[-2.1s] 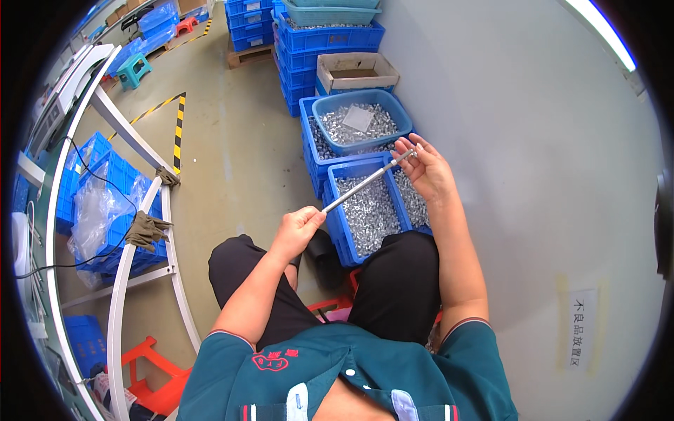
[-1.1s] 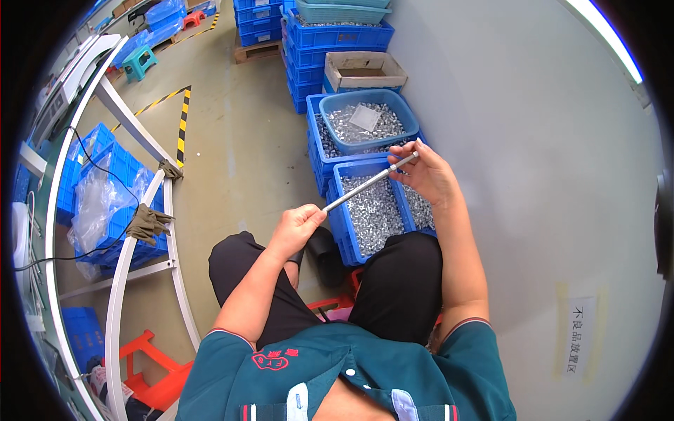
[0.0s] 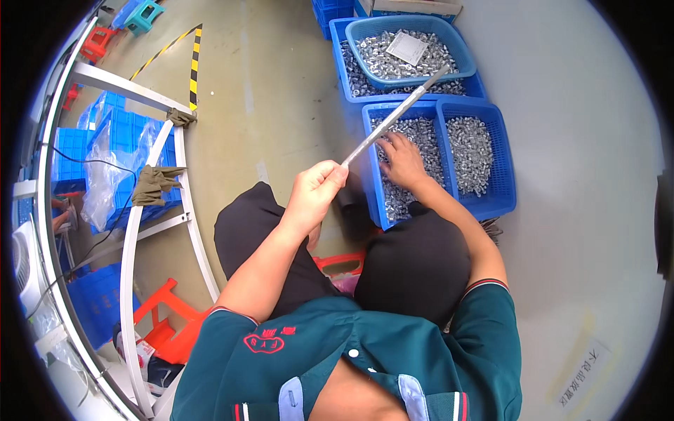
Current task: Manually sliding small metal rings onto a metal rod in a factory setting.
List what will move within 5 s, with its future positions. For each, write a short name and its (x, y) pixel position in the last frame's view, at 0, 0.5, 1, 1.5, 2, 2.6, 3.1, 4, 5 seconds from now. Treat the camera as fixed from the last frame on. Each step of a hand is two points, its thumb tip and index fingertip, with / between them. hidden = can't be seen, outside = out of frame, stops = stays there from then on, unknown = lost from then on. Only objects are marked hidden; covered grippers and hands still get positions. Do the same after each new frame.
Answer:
long thin metal rod: (393, 117) (402, 117) (409, 114) (419, 101) (415, 69) (430, 99) (418, 138) (389, 137) (400, 113)
handful of small metal rings: hidden (400, 155) (406, 163) (412, 155) (429, 161) (476, 158) (497, 161) (485, 137) (463, 123)
left hand: (345, 168)/(343, 186) (350, 169)/(348, 184) (351, 168)/(348, 186) (365, 136)/(362, 152) (365, 111)/(360, 130) (368, 132)/(357, 149) (347, 157)/(339, 169) (325, 171)/(318, 180) (337, 153)/(334, 168)
right hand: (384, 162)/(383, 141) (384, 157)/(390, 154) (400, 143)/(394, 150) (411, 141)/(400, 145) (429, 141)/(415, 147) (481, 133)/(467, 140) (505, 133)/(487, 135) (473, 114)/(461, 114) (449, 108)/(433, 104)

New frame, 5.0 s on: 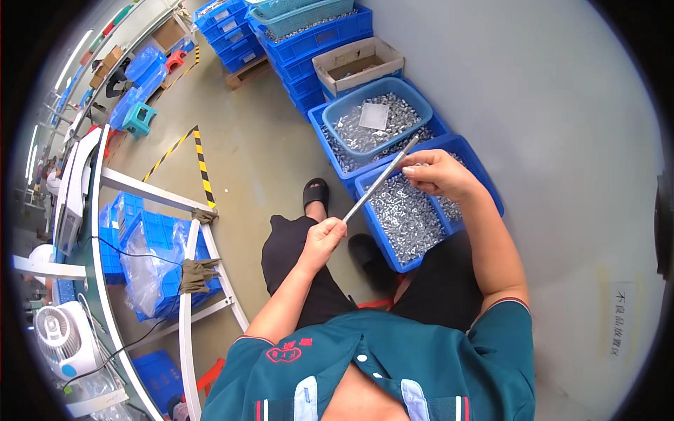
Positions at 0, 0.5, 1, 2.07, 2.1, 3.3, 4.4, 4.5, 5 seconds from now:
long thin metal rod: (380, 180) (377, 190) (385, 201) (387, 201) (387, 201) (386, 202) (387, 202) (390, 198) (411, 191)
handful of small metal rings: (422, 173) (432, 167) (435, 168) (438, 178) (438, 178) (436, 179) (436, 183) (437, 190) hidden
left hand: (344, 224)/(345, 235) (342, 232)/(343, 242) (349, 236)/(347, 243) (348, 239)/(348, 245) (349, 239)/(348, 245) (348, 240)/(348, 246) (352, 238)/(351, 246) (353, 237)/(352, 247) (383, 234)/(387, 221)
right hand: (408, 168)/(398, 167) (424, 152)/(417, 154) (419, 163)/(421, 163) (429, 157)/(422, 161) (428, 157)/(421, 161) (423, 157)/(420, 162) (422, 166)/(415, 167) (419, 177)/(412, 178) (387, 235)/(378, 225)

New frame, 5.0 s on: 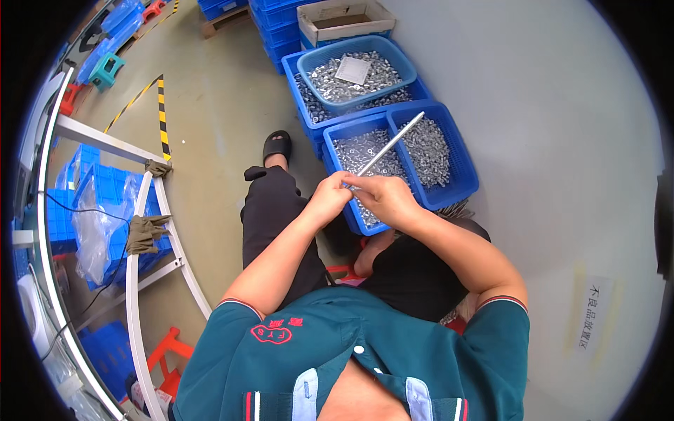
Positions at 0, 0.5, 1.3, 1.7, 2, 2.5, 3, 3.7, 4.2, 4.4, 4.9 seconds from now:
long thin metal rod: (388, 147) (391, 158) (361, 147) (363, 150) (369, 155) (366, 149) (367, 151) (364, 155) (368, 153) (370, 153) (368, 160)
handful of small metal rings: hidden hidden (417, 144) (417, 129) (422, 130) (414, 134) (427, 133) (425, 138) (434, 134) (436, 136) (436, 141)
left hand: (350, 192)/(356, 178) (351, 204)/(353, 189) (324, 185)/(325, 200) (322, 191)/(324, 204) (326, 192)/(328, 203) (324, 188)/(326, 199) (322, 191)/(325, 200) (320, 194)/(321, 200) unknown
right hand: (357, 192)/(347, 180) (387, 171)/(377, 163) (410, 129)/(404, 130) (413, 109)/(408, 113) (420, 104)/(414, 111) (413, 108)/(403, 119) (422, 110)/(412, 112) (418, 115)/(404, 119) (429, 108)/(417, 114) (430, 108)/(421, 115) (422, 119)/(417, 128)

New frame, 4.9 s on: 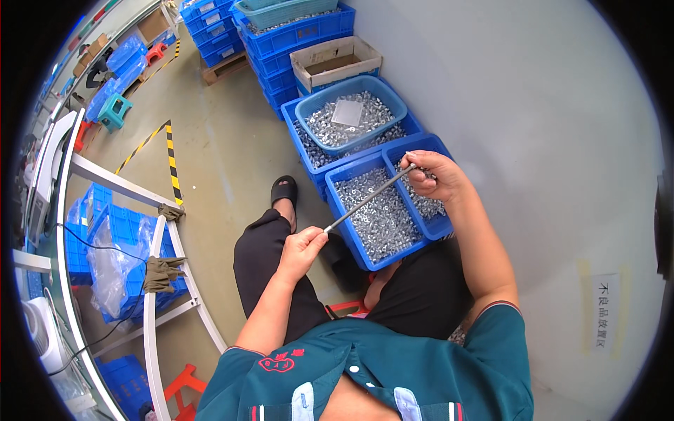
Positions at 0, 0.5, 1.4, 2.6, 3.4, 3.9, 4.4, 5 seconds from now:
long thin metal rod: (368, 199) (365, 197) (361, 194) (361, 191) (357, 186) (360, 195) (355, 184) (359, 196)
handful of small metal rings: (427, 174) (422, 176) (419, 173) (412, 170) (413, 175) (415, 173) (410, 185) (415, 174)
right hand: (411, 155)/(407, 165) (412, 149)/(403, 160) (404, 152)/(403, 154) (405, 145)/(397, 150) (403, 156)/(395, 161) (404, 146)/(396, 153) (390, 173)/(383, 168) (401, 149)/(401, 154)

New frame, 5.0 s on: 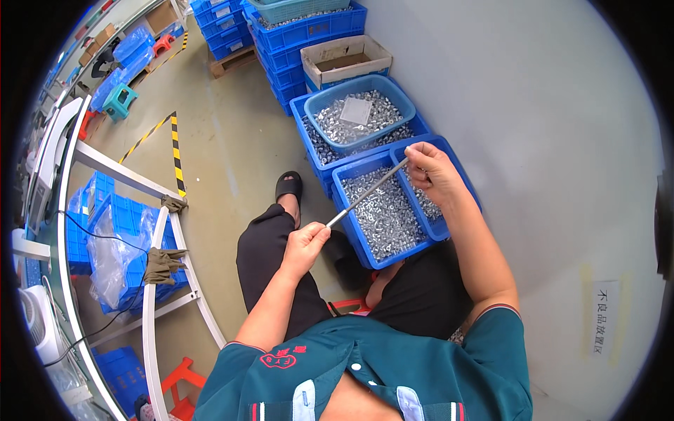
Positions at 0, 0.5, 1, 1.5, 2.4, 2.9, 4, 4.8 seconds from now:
handful of small metal rings: (423, 174) (406, 184) (426, 172) (421, 172) (412, 179) (410, 182) (424, 175) (424, 173)
right hand: (411, 148)/(410, 153) (397, 171)/(386, 172) (421, 145)/(412, 149) (411, 149)/(401, 153) (391, 163)/(399, 167) (399, 166)/(395, 170) (416, 145)/(410, 154) (414, 148)/(404, 151)

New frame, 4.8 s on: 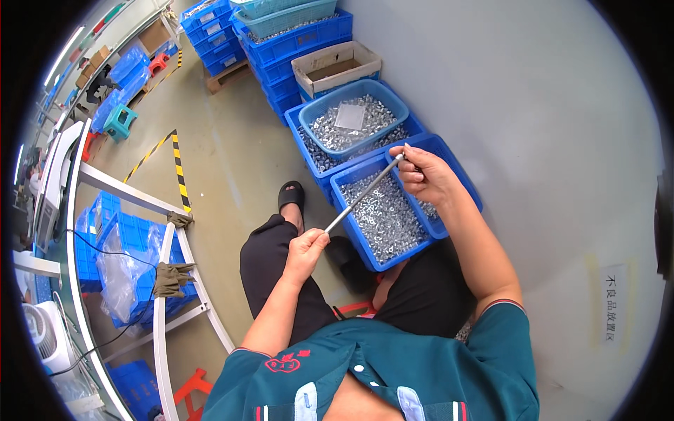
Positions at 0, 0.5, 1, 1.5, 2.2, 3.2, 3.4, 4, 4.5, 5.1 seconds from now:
handful of small metal rings: (417, 173) (412, 173) (393, 198) (418, 171) (398, 182) (420, 171) (418, 172) (411, 173) (414, 174) (416, 179)
right hand: (405, 149)/(395, 153) (401, 150)/(397, 154) (375, 190)/(369, 186) (410, 144)/(398, 150) (393, 157)/(378, 163) (410, 142)/(404, 155) (405, 144)/(402, 158) (395, 153)/(394, 164) (406, 142)/(386, 155) (404, 151)/(386, 162)

